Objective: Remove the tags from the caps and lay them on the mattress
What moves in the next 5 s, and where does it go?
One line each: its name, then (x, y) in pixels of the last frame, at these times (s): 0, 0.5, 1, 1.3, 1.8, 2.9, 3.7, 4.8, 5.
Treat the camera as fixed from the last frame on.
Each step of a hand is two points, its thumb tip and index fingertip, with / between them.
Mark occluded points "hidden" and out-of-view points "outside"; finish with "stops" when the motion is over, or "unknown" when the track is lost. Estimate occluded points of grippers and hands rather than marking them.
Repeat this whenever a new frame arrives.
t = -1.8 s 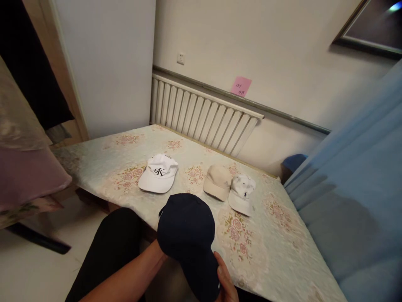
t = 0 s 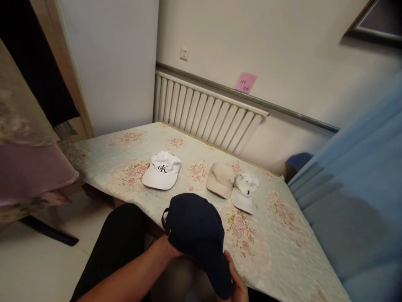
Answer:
navy blue baseball cap: (199, 236) (212, 226) (202, 219) (209, 224) (210, 230) (213, 222) (207, 227) (208, 230) (210, 223)
right hand: (232, 261)/(225, 253) (236, 260)/(230, 252) (219, 263)/(216, 254) (217, 260)/(219, 240) (217, 243)/(224, 224) (198, 246)/(208, 219) (204, 238)/(214, 214) (212, 241)/(222, 219) (202, 245)/(212, 221)

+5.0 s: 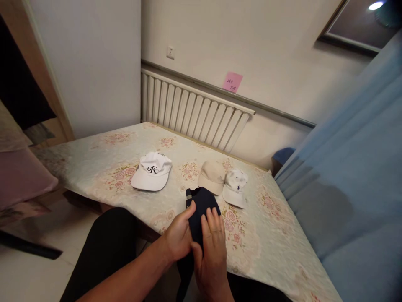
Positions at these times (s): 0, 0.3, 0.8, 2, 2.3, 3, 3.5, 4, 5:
navy blue baseball cap: (200, 220) (203, 219) (203, 220) (199, 231) (201, 226) (202, 225) (203, 224) (208, 223) (210, 196)
left hand: (196, 202)/(213, 209) (197, 205)/(213, 213) (196, 207)/(212, 213) (202, 212)/(210, 211) (199, 208)/(212, 220) (208, 211)/(209, 211) (210, 209)/(214, 215) (221, 197)/(222, 197) (222, 202)/(225, 194)
right hand: (192, 242)/(202, 218) (184, 242)/(198, 214) (185, 244)/(198, 215) (196, 240)/(209, 214) (182, 249)/(193, 220) (194, 241)/(204, 216) (195, 241)/(204, 218) (209, 224)/(217, 204) (207, 227)/(222, 203)

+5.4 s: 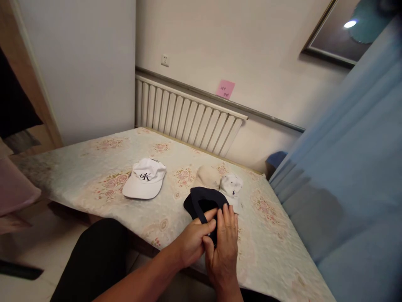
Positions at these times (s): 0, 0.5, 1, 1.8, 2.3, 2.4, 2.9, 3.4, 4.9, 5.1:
navy blue baseball cap: (205, 208) (208, 214) (210, 220) (213, 224) (210, 226) (211, 226) (212, 227) (212, 226) (214, 231) (214, 233)
left hand: (218, 221)/(222, 208) (215, 230)/(219, 218) (196, 200)/(211, 205) (207, 211)/(214, 207) (205, 206)/(217, 208) (206, 207)/(218, 209) (205, 207)/(220, 210) (206, 211)/(222, 216) (209, 217)/(223, 222) (205, 218)/(219, 223)
right hand: (205, 237)/(221, 211) (212, 241)/(225, 214) (209, 251)/(224, 221) (217, 254)/(230, 226) (208, 250)/(226, 223) (206, 250)/(223, 223) (212, 252)/(230, 225) (205, 250)/(220, 222) (201, 244)/(214, 218) (196, 248)/(208, 220)

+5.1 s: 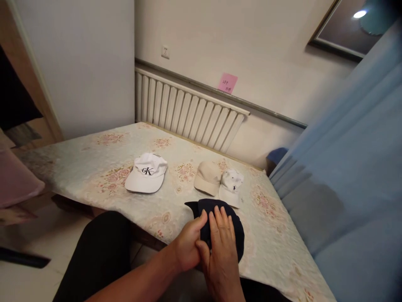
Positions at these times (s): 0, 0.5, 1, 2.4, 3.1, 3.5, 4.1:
navy blue baseball cap: (216, 225) (209, 229) (208, 231) (194, 214) (194, 220) (192, 221) (191, 217)
left hand: (207, 210)/(220, 215) (196, 202)/(216, 208) (203, 207)/(219, 216) (196, 207)/(210, 212) (191, 216)/(206, 221) (179, 205)/(197, 210) (183, 207)/(200, 213)
right hand: (198, 239)/(210, 213) (193, 257)/(206, 228) (190, 267)/(205, 235) (195, 231)/(208, 210) (207, 233)/(215, 213) (206, 232)/(213, 212) (191, 240)/(199, 215)

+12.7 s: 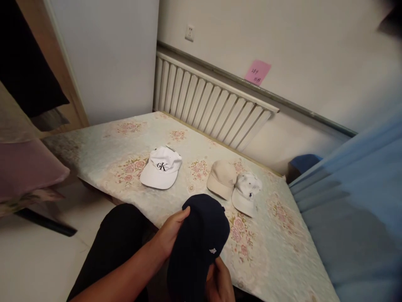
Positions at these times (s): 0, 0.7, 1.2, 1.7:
navy blue baseball cap: (199, 242) (202, 244) (205, 243) (210, 241)
left hand: (193, 209)/(207, 216) (191, 209)/(208, 217) (192, 216)/(203, 221) (193, 233)/(201, 222)
right hand: (214, 247)/(199, 244) (214, 256)/(213, 238) unknown

